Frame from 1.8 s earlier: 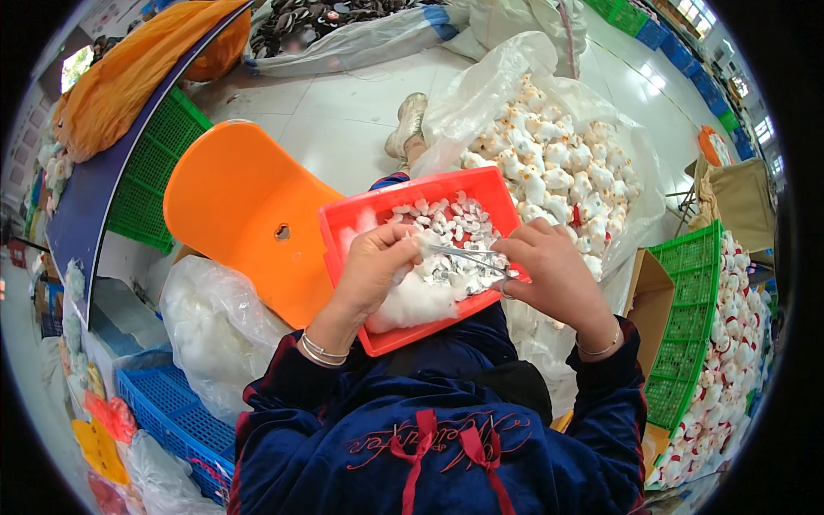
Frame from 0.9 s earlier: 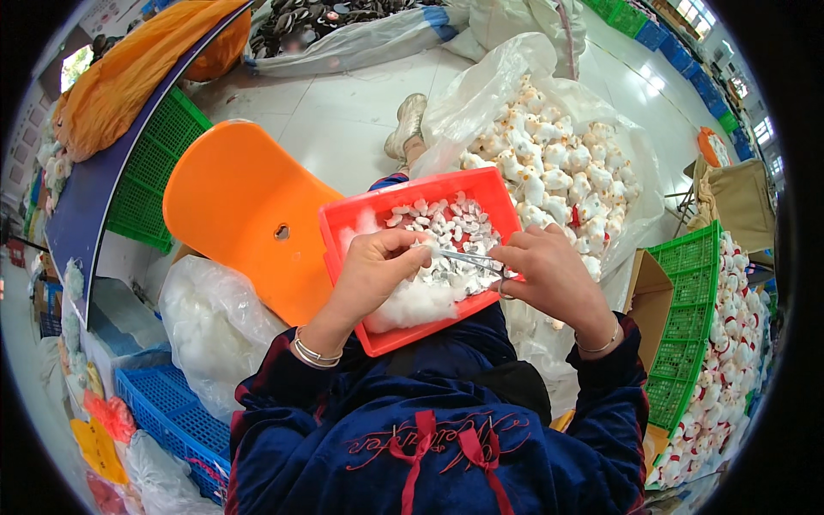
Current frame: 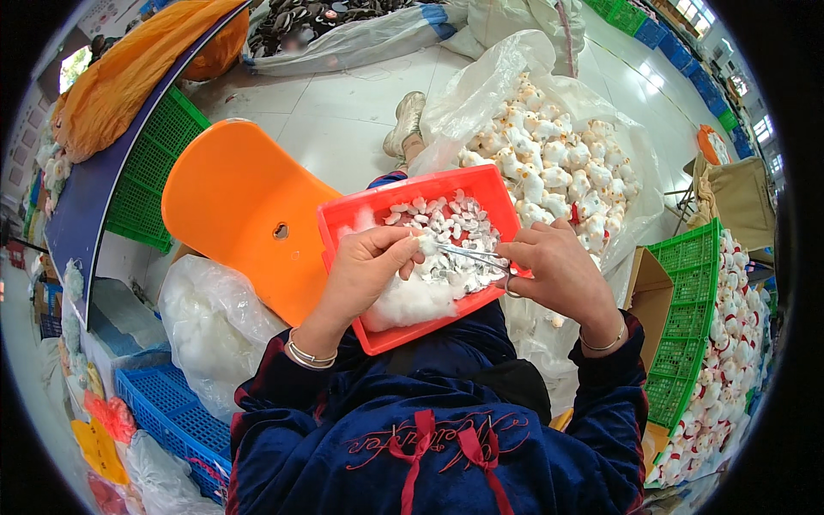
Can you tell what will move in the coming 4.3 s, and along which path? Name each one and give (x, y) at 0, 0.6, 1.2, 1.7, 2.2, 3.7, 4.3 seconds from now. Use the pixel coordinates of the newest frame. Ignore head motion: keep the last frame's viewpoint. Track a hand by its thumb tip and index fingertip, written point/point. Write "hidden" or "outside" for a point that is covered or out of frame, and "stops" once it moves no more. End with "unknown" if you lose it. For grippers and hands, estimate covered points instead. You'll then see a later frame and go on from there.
metal forceps: (474, 255) (468, 255) (461, 255) (456, 250) (453, 254) (434, 244) (433, 244)
small white and silver fabric piece: (416, 238) (401, 242) (406, 242) (400, 237) (408, 225) (396, 211) (399, 216)
left hand: (415, 245)/(425, 239) (406, 240)/(411, 234) (404, 239)/(413, 240) (399, 234)/(408, 239) (411, 229)/(420, 225) (400, 221)/(398, 210) (401, 226)/(401, 223)
right hand: (505, 287)/(500, 261) (504, 291)/(501, 246) (498, 284)/(490, 249) (495, 278)/(485, 243) (482, 292)/(482, 272) (448, 291)/(460, 265) (445, 290)/(455, 262)

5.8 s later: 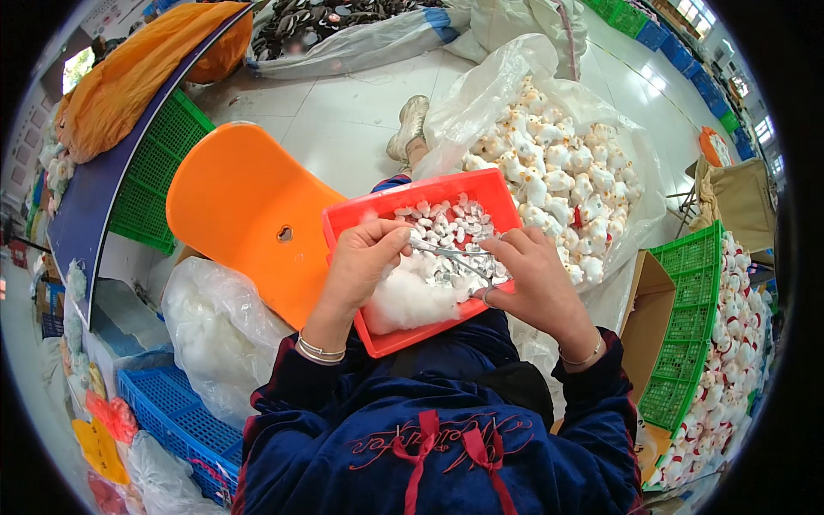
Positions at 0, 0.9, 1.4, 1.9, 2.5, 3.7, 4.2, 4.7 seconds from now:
metal forceps: (455, 255) (460, 261) (485, 261) (477, 259) (478, 252) (469, 258) (469, 264) (466, 265)
small white and silver fabric piece: (411, 239) (418, 248) (411, 220) hidden hidden hidden hidden hidden
left hand: (402, 231)/(411, 229) (416, 243)/(423, 238) (408, 223)/(411, 220) (403, 234)/(405, 244) (426, 250)/(426, 235) (431, 243)/(436, 243) (423, 243)/(429, 241) (422, 240)/(422, 239)
right hand: (485, 291)/(484, 250) (489, 290)/(483, 263) (519, 282)/(512, 253) (500, 276)/(499, 263) (502, 286)/(500, 267) (499, 286)/(497, 255) (506, 293)/(500, 270) (491, 301)/(488, 273)

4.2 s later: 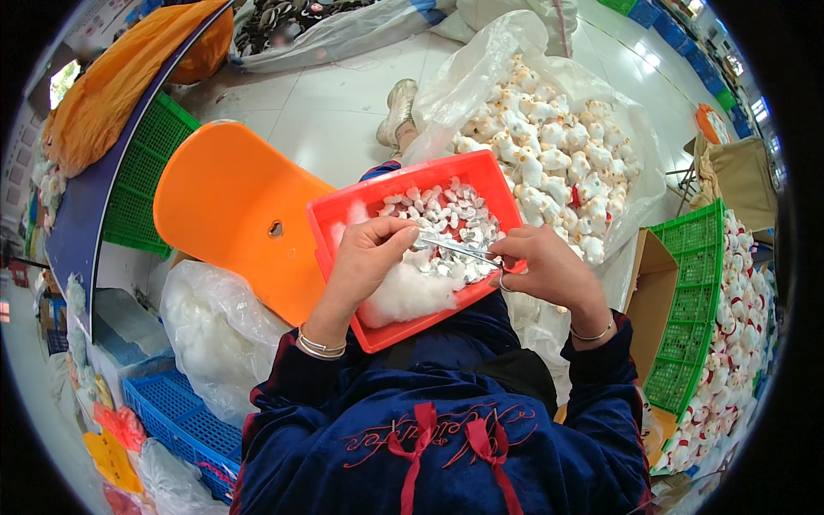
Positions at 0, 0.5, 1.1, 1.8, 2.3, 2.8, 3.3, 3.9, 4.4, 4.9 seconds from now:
metal forceps: (462, 251) (459, 252) (452, 254) (494, 257) (484, 267) (497, 249) (485, 258) (465, 256) (465, 259) (453, 261)
small white and silver fabric piece: (420, 239) (418, 238) (404, 230) (413, 243) (420, 252) (443, 233) (438, 239) (422, 223) stops
left hand: (413, 232)/(420, 229) (411, 229)/(412, 228) (395, 228)/(398, 216) (388, 231)/(393, 219) (396, 238)/(400, 237) (435, 226)/(426, 249) (434, 233)/(437, 239) (411, 217)/(418, 218) (408, 217)/(419, 222) (413, 227)/(420, 228)
right hand: (503, 280)/(495, 256) (487, 289)/(483, 260) (474, 298)/(474, 270) (518, 296)/(516, 266) (518, 299)/(521, 275) (533, 279)/(531, 253) (527, 288)/(522, 255) (495, 297)/(494, 272) (489, 301)/(494, 275) (468, 304)/(470, 284)

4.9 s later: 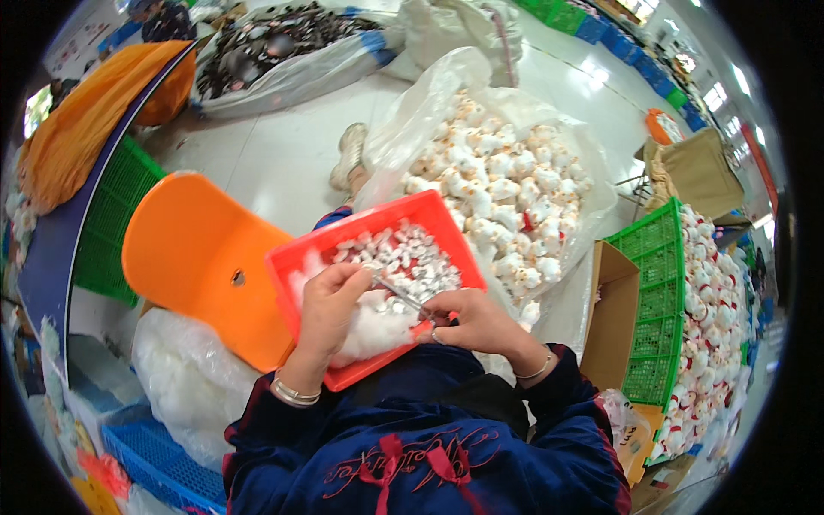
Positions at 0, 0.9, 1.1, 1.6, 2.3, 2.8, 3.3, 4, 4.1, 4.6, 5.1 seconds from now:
metal forceps: (406, 299) (398, 307) (398, 299) (415, 329) (430, 331) (436, 334) (489, 310) (461, 319) (453, 319) (445, 301) (436, 296)
small white and silver fabric piece: (371, 270) (363, 278) (362, 271) (392, 317) (393, 316) (401, 322) (409, 315) (420, 305) (410, 304) (403, 286) (396, 280)
left hand: (364, 270)/(371, 271) (357, 277)/(358, 271) (357, 279)/(360, 269) (389, 313)/(390, 317) (387, 322)/(385, 317) (396, 326)/(388, 323) (360, 288)/(356, 280) (418, 305)/(415, 303) (407, 305)/(403, 304) (394, 292)/(400, 283) (389, 281)/(388, 277)
right hand: (424, 337)/(424, 318) (413, 352)/(416, 327) (411, 346)/(416, 329) (429, 362)/(426, 341) (458, 367)/(458, 351) (461, 370)/(460, 352) (502, 352)/(505, 337) (487, 349)/(486, 331) (485, 349)/(485, 332) (477, 326)/(477, 309) (465, 321)/(466, 310)

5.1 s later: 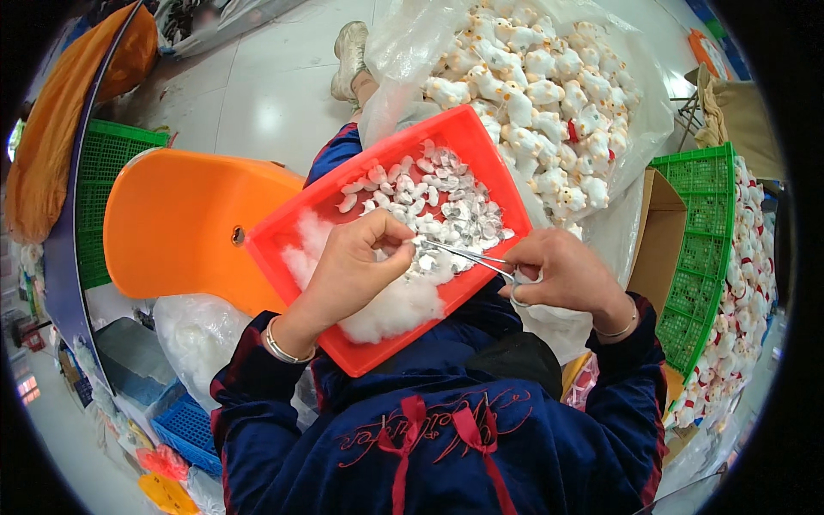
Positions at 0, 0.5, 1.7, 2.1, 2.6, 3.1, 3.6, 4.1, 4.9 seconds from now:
metal forceps: (471, 256) (449, 266) (455, 266) (484, 265) (463, 198) (471, 185) (461, 180) (449, 178) (439, 195)
small white and silver fabric piece: (418, 242) (392, 233) (406, 253) (403, 243) (420, 251) (409, 242) (402, 237) (397, 235) (381, 225)
left hand: (409, 245)/(407, 237) (379, 242)/(388, 222) (390, 260)/(401, 252) (395, 255)/(393, 251) (408, 258)/(409, 258) (398, 253)/(399, 249) (399, 246)/(399, 238) (401, 246)/(399, 242) (376, 226)/(382, 212)
right hand: (506, 293)/(507, 276) (466, 317)/(472, 285) (488, 313)/(487, 292) (471, 305)/(474, 265) (426, 256)/(432, 235) (421, 250)/(426, 226) (417, 244)/(418, 224) (412, 246)/(412, 226) (440, 257)/(453, 225)

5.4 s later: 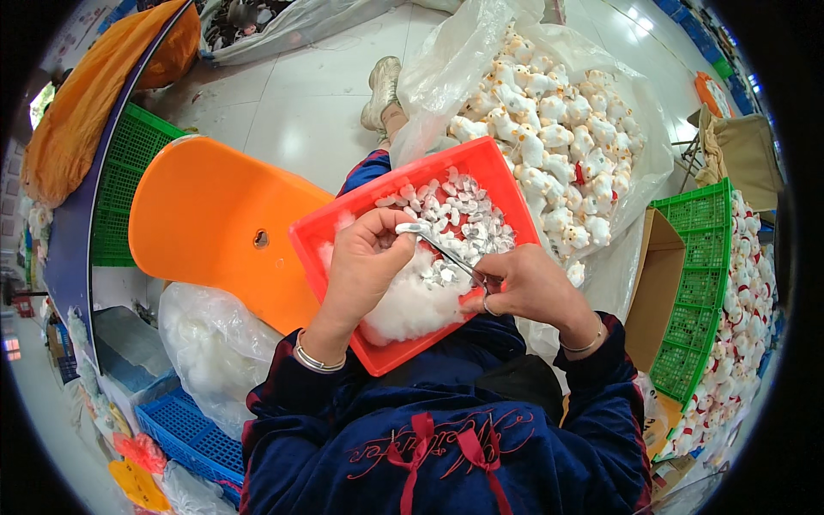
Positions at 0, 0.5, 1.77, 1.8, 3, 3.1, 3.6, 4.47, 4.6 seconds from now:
metal forceps: (455, 259) (449, 249) (462, 256) (463, 256) (436, 272) (427, 278) (405, 236) (432, 285) (434, 281)
small white and silver fabric piece: (411, 229) (410, 218) (380, 223) (377, 221) (372, 213) (372, 216) (373, 211) (375, 202) (364, 199)
wad of white cotton stuffing: (413, 301) (413, 301) (413, 301) (413, 301) (409, 301) (410, 302) (412, 295) (400, 288) (401, 294)
left hand: (412, 236)/(416, 222) (406, 225)/(413, 223) (378, 230)/(391, 239) (374, 227)/(388, 235) (353, 205)/(376, 213) (347, 207)/(371, 216) (402, 285)/(391, 285) (359, 202)/(386, 205) (348, 201)/(373, 202)
right hand: (465, 312)/(486, 288) (464, 299)/(475, 274) (504, 291)/(497, 262) (501, 287)/(496, 257) (484, 313)/(474, 261) (477, 305)/(465, 258) (437, 258)/(432, 229) (444, 315)/(446, 294) (464, 312)/(460, 279)

